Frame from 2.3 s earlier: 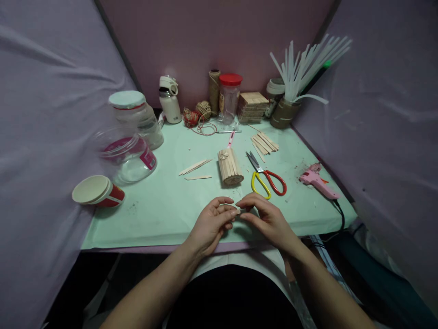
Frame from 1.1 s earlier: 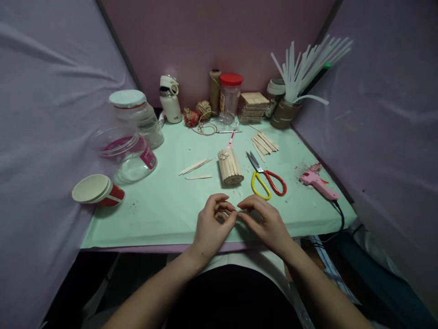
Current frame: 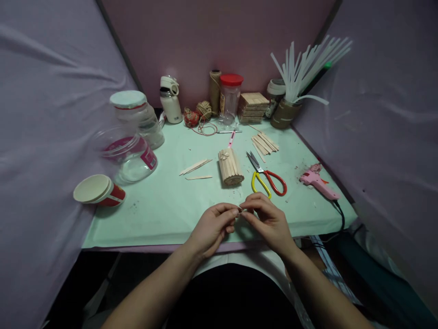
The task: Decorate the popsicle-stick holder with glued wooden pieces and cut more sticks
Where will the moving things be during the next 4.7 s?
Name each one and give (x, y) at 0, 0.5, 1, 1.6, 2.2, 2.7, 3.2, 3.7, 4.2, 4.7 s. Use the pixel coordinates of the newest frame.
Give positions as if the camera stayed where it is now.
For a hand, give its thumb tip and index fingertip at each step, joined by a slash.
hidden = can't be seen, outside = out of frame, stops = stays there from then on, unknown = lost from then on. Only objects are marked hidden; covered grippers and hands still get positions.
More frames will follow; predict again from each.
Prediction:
small wooden stick piece: (240, 209) (235, 208) (229, 205) (223, 201) hidden hidden hidden (228, 204) (226, 201) (233, 207)
scissors with red and yellow handles: (263, 173) (263, 173) (262, 173) (271, 189) (255, 217) (256, 217) (258, 216) (268, 199) (262, 175) (264, 175)
left hand: (241, 210)/(240, 211) (237, 207)/(235, 210) (230, 204)/(228, 206) (222, 200)/(222, 201) (223, 208)/(225, 206) (223, 207)/(226, 208) (225, 207)/(226, 212) (229, 201)/(228, 203) (227, 200)/(225, 202) (232, 205)/(232, 206)
right hand: (243, 211)/(240, 208) (254, 197)/(254, 187) (261, 183)/(268, 180) (266, 200)/(272, 192) (254, 230)/(261, 214) (255, 229)/(262, 214) (257, 226)/(265, 217) (261, 206)/(276, 206) (264, 183)/(266, 180) (236, 209)/(234, 201)

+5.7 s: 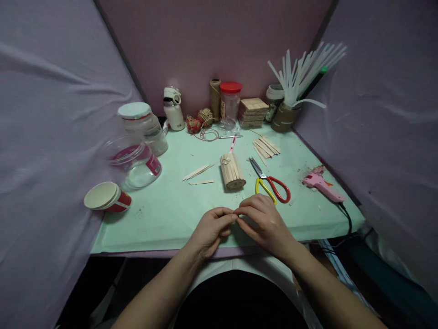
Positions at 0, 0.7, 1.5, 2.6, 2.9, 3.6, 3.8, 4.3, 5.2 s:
small wooden stick piece: (237, 216) (237, 216) (231, 216) (239, 209) (237, 211) (229, 207) (230, 209) (238, 217) (240, 218)
left hand: (240, 215)/(237, 217) (240, 215)/(237, 220) (233, 216)/(228, 220) (240, 210)/(238, 207) (238, 209)/(238, 207) (230, 205)/(229, 207) (230, 205)/(229, 207) (242, 216)/(239, 221) (241, 217)/(241, 222)
right hand: (238, 215)/(235, 214) (240, 217)/(236, 217) (257, 217)/(255, 213) (243, 207)/(243, 212) (239, 207)/(239, 212) (259, 191)/(259, 181) (266, 188)/(268, 182) (243, 217)/(239, 216) (245, 217)/(240, 218)

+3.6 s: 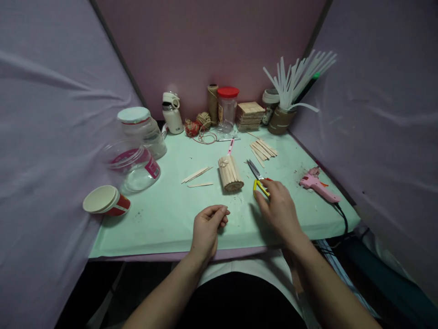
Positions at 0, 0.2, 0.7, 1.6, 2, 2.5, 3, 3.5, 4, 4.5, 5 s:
small wooden stick piece: (227, 209) (228, 211) (236, 219) (238, 220) (238, 220) (235, 220) (228, 213) (226, 210) hidden hidden hidden
scissors with red and yellow handles: (261, 181) (262, 181) (262, 180) (262, 180) (262, 180) (262, 180) (262, 181) (265, 184) (246, 221) (247, 222) (249, 224)
left hand: (227, 207)/(227, 209) (228, 207)/(227, 209) (239, 218)/(237, 223) (239, 218)/(239, 224) (240, 219)/(239, 224) (238, 219)/(236, 223) (230, 209)/(229, 213) (226, 207)/(225, 209) (222, 210)/(223, 210) (222, 210)/(223, 211) (225, 211)/(224, 211)
right hand: (256, 193)/(256, 183) (263, 189)/(265, 184) (241, 218)/(237, 218) (243, 219)/(237, 219) (243, 218)/(236, 219) (240, 220)/(233, 219) (262, 194)/(270, 190) (265, 199)/(269, 191) (246, 232)/(249, 215) (248, 233)/(249, 217) (249, 234)/(251, 218)

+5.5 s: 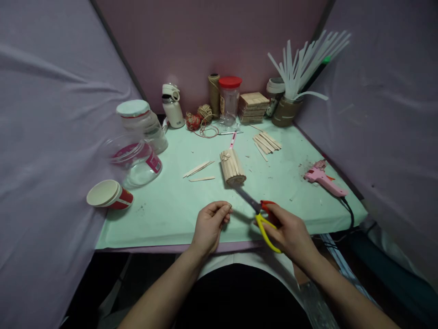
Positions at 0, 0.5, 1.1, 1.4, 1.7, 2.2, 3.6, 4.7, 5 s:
small wooden stick piece: (230, 207) (231, 206) (240, 215) (240, 216) (241, 216) (240, 218) hidden hidden hidden
scissors with red and yellow handles: (260, 210) (265, 180) stops
pink hot glue gun: (322, 178) (322, 178) (322, 178) (322, 178) (322, 178) (322, 178) (347, 142) (260, 143) (260, 143)
left hand: (231, 205)/(229, 206) (232, 204)/(231, 207) (242, 215)/(238, 221) (242, 215)/(236, 224) (240, 214)/(234, 223) (242, 216)/(239, 222) (224, 183)/(226, 184) (244, 186)/(246, 188) (244, 186)/(246, 189)
right hand: (260, 217)/(260, 207) (267, 192)/(272, 186) (244, 215)/(240, 214) (244, 215)/(240, 215) (245, 215)/(240, 216) (243, 217)/(239, 218) (347, 143)/(332, 147) (260, 144)/(263, 161) (259, 144)/(264, 162)

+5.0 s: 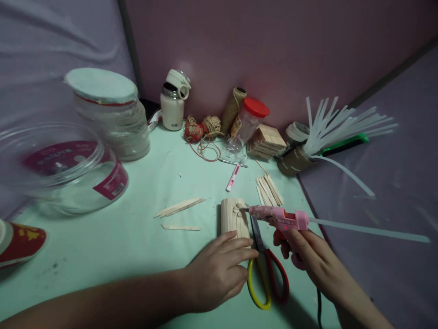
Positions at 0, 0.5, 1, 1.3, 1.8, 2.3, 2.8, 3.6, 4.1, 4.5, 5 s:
small wooden stick piece: hidden hidden hidden hidden hidden hidden hidden (242, 247) (240, 243) (243, 218) (243, 211)
pink hot glue gun: (283, 219) (283, 220) (283, 220) (283, 219) (282, 220) (343, 235) (309, 250) (310, 257) stops
left hand: (244, 276)/(244, 278) (243, 277)/(245, 279) (243, 277)/(245, 279) (244, 277)/(244, 280) (243, 277)/(244, 279) (241, 275)/(245, 278) (245, 274)/(253, 279) (242, 245)/(241, 253) (242, 242)/(245, 244) (229, 242)/(227, 211) (240, 254)/(232, 197)
right hand: (286, 227)/(276, 242) (284, 228)/(279, 246) (284, 228)/(281, 248) (286, 228)/(280, 246) (285, 230)/(281, 248) (333, 243)/(316, 229) (309, 254)/(315, 245) (245, 247)/(241, 247) (244, 243)/(241, 243) (248, 215)/(245, 217) (247, 208)/(245, 208)

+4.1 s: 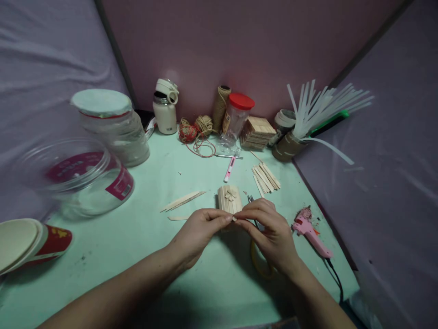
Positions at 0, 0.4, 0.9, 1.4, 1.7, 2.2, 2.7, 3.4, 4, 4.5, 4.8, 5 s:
small wooden stick piece: (233, 218) (236, 198) (238, 194) stops
left hand: (236, 218)/(241, 220) (228, 222)/(224, 196) (240, 232)/(227, 184) unknown
right hand: (238, 219)/(235, 218) (241, 197)/(239, 199) (241, 193)/(240, 192) (239, 193)/(238, 194) (239, 194)/(238, 194) (250, 193)/(244, 190) (247, 199)/(238, 196) (246, 199)/(238, 197) (246, 199)/(236, 195) (245, 200)/(236, 195) (247, 200)/(237, 194) (256, 194)/(251, 184)

